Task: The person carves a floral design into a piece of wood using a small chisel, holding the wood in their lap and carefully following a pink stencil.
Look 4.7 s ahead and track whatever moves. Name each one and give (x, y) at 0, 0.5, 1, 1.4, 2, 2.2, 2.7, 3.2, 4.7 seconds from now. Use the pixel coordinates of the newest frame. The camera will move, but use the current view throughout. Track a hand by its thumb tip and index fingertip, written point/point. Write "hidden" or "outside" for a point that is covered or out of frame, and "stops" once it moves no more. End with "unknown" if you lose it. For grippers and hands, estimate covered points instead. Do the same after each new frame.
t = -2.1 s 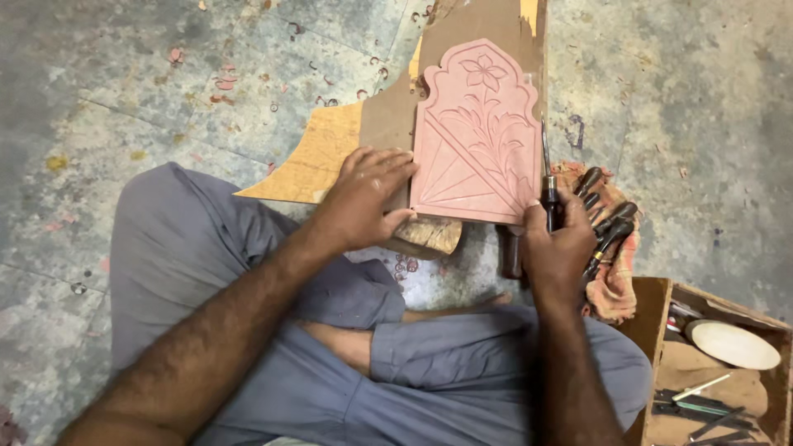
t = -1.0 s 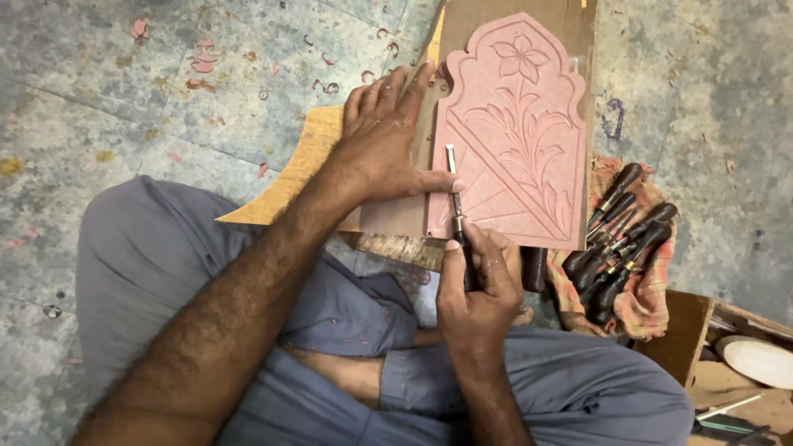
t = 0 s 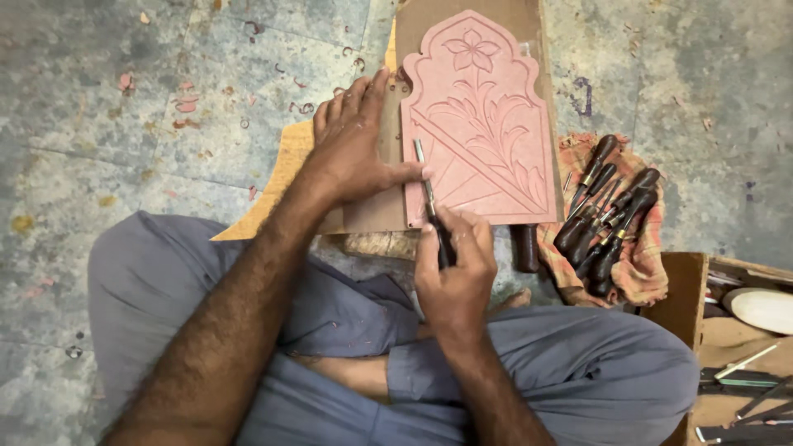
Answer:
pink carved floral panel: (477, 126) (480, 130) (481, 128) (482, 128) (482, 132) (479, 132) (474, 135) (477, 130) (461, 150)
small black-handled chisel: (431, 208) (426, 206) (424, 190) (426, 190) (424, 187) (450, 187) (550, 186) (575, 182) (510, 209)
brown and yellow plywood backing board: (392, 136) (395, 132) (393, 126) (395, 123) (398, 120) (394, 118) (393, 112) (388, 123) (391, 105)
left hand: (425, 181)/(379, 69) (425, 181)/(381, 70) (423, 163)/(379, 63) (425, 167)/(382, 63) (423, 162)/(382, 65) (428, 170)/(382, 65) (452, 190)/(441, 119) (457, 219)/(427, 149) (414, 237)/(430, 181)
right hand: (430, 228)/(438, 204) (423, 231)/(433, 206) (419, 217)/(429, 190) (418, 219)/(428, 194) (416, 210)/(427, 186) (451, 202)/(459, 183) (538, 205)/(552, 190) (556, 198)/(571, 196) (484, 223)/(501, 230)

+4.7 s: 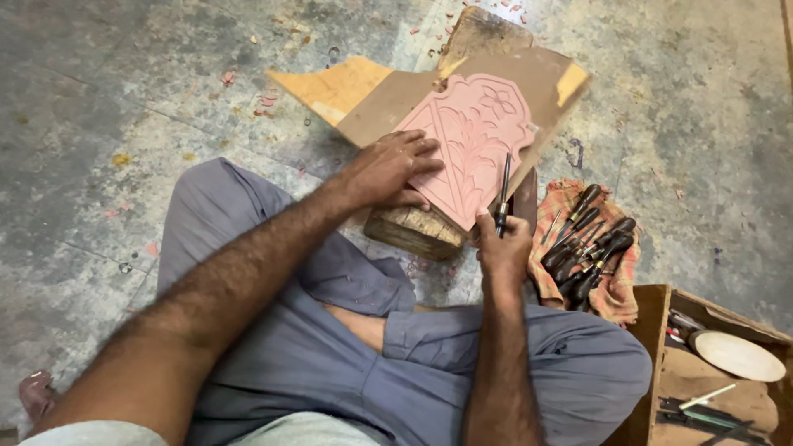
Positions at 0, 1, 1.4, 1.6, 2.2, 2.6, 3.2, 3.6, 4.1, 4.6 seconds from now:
pink carved floral panel: (467, 145) (452, 127) (451, 135) (449, 137) (447, 135) (448, 137) (446, 135) stops
small black-handled chisel: (503, 202) (463, 235) (456, 228) (457, 230) (454, 227) (444, 219) (457, 226) (452, 220) (453, 218) (446, 220)
brown and yellow plywood backing board: (415, 102) (445, 102) (448, 117) (445, 121) (442, 117) (443, 120) (442, 119) (436, 121) stops
left hand: (421, 211)/(440, 165) (433, 205)/(398, 114) (433, 215)/(397, 123) (430, 217)/(398, 126) (428, 216)/(397, 128) (426, 208)/(394, 127) (426, 197)/(398, 127) (433, 214)/(395, 132) stops
right hand: (481, 211)/(494, 221) (455, 248)/(464, 241) (458, 241)/(464, 225) (460, 242)/(465, 225) (456, 239)/(461, 224) (447, 232)/(452, 217) (459, 237)/(465, 221) (455, 230)/(458, 216) (456, 229)/(459, 214) (449, 231)/(452, 216)

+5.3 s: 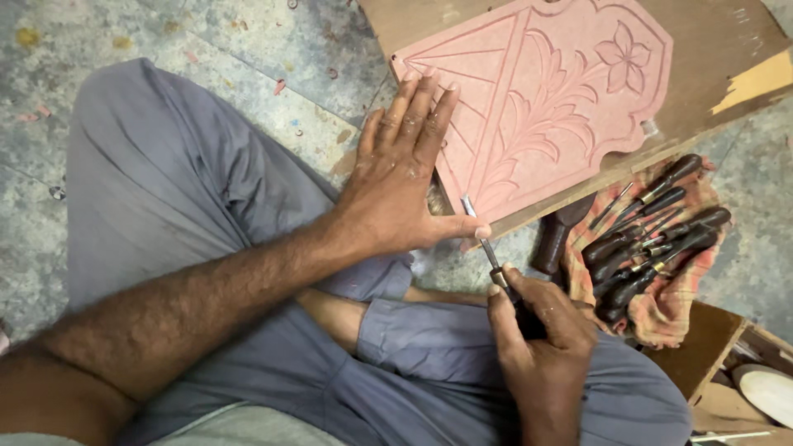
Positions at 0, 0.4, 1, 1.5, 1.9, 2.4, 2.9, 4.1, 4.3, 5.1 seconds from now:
pink carved floral panel: (535, 102) (543, 105) (559, 129) (553, 124) (551, 114) (551, 118) (548, 113) (573, 119) (574, 112) (581, 117)
small black-handled chisel: (498, 273) (494, 257) (509, 263) (504, 277) (501, 270) (493, 246) (501, 262) (502, 278) (499, 281) (496, 238)
brown and yellow plywood backing board: (535, 50) (548, 55) (582, 77) (570, 81) (567, 68) (572, 69) (569, 51) (597, 46) (595, 39) (608, 42)
left hand: (480, 234)/(450, 90) (471, 215)/(451, 88) (471, 207)/(449, 80) (473, 213)/(449, 72) (482, 221)/(453, 71) (480, 198)/(455, 71) (481, 214)/(453, 73) (483, 187)/(460, 19) (484, 203)/(470, 24) (483, 168)/(466, 1)
right hand: (498, 291)/(510, 274) (495, 276)/(507, 256) (509, 278)/(525, 252) (502, 296)/(514, 271) (500, 289)/(514, 266) (495, 265)/(510, 242) (502, 283)/(514, 259) (501, 297)/(516, 274) (501, 297)/(513, 278) (500, 256)/(512, 237)

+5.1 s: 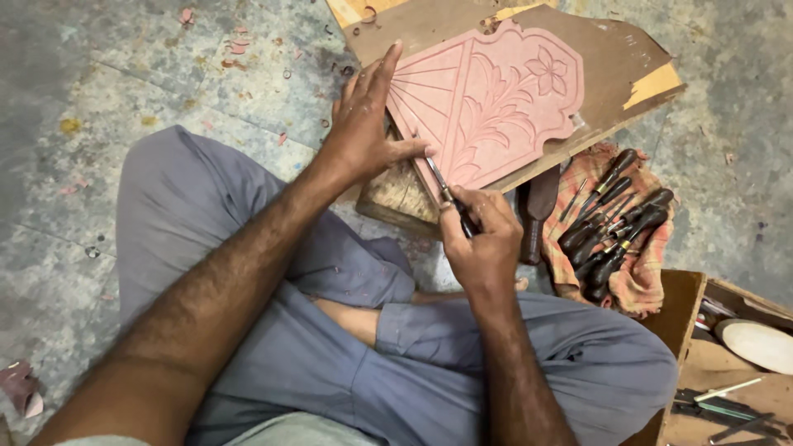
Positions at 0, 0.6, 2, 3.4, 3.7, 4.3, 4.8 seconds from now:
small black-handled chisel: (446, 192) (458, 203) (475, 193) (458, 207) (452, 193) (461, 211) (452, 205)
left hand: (429, 157)/(394, 44) (425, 135)/(384, 44) (416, 140)/(399, 43) (433, 171)/(407, 59) (430, 155)/(405, 51) (434, 168)/(399, 59) (431, 170)/(405, 67)
right hand: (453, 206)/(457, 188) (460, 221)/(467, 204) (478, 210)/(486, 193) (466, 224)/(470, 206) (456, 208)/(462, 193) (466, 227)/(471, 211) (457, 219)/(461, 206)

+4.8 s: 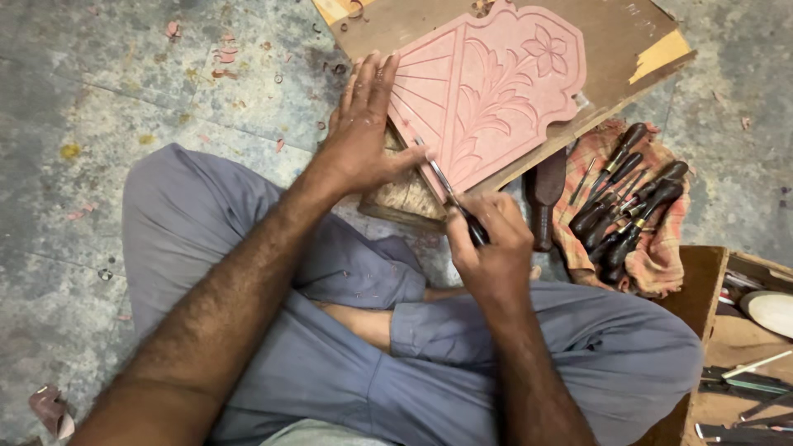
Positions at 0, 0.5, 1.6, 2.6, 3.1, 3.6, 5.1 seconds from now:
small black-handled chisel: (451, 197) (446, 185) (452, 173) (459, 177) (451, 173) (452, 170) (462, 165)
brown and yellow plywood backing board: (483, 45) (483, 40) (475, 31) (483, 39) (477, 38) (480, 36) (483, 29)
left hand: (428, 161)/(392, 54) (427, 155)/(389, 55) (428, 145)/(363, 48) (411, 110)/(366, 59) (430, 145)/(366, 52) (427, 141)/(368, 51) (382, 74)/(378, 50)
right hand: (457, 212)/(461, 197) (452, 201)/(455, 187) (459, 198)/(462, 172) (468, 200)/(473, 180) (460, 196)/(464, 176) (460, 189)/(465, 175) (472, 187)/(476, 168)

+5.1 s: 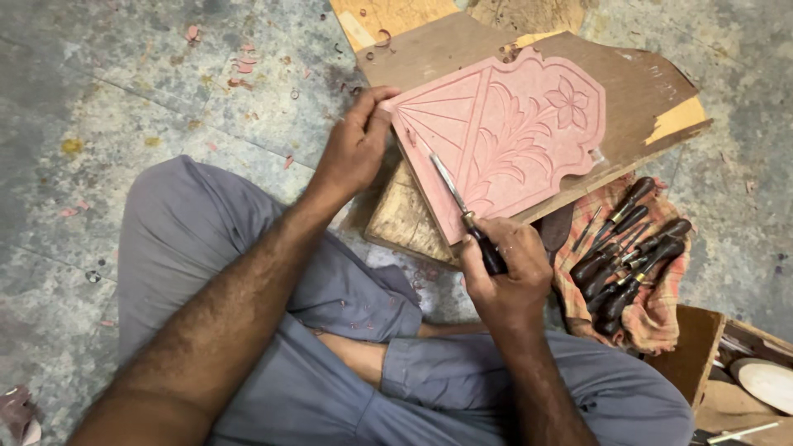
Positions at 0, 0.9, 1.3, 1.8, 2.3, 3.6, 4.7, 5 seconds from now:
small black-handled chisel: (467, 216) (446, 186) (455, 198) (450, 194) (435, 168) (451, 192) (455, 195) (464, 204)
left hand: (398, 114)/(396, 88) (434, 158)/(394, 86) (405, 110)/(400, 86) (435, 168)/(399, 83) (421, 138)/(400, 86) (437, 162)/(400, 86) (443, 165)/(400, 85) (445, 176)/(402, 85)
right hand: (474, 238)/(480, 221) (449, 211)/(456, 189) (460, 221)/(466, 205) (452, 218)/(460, 201) (436, 194)/(442, 174) (459, 213)/(465, 200) (460, 217)/(467, 202) (468, 228)/(475, 209)

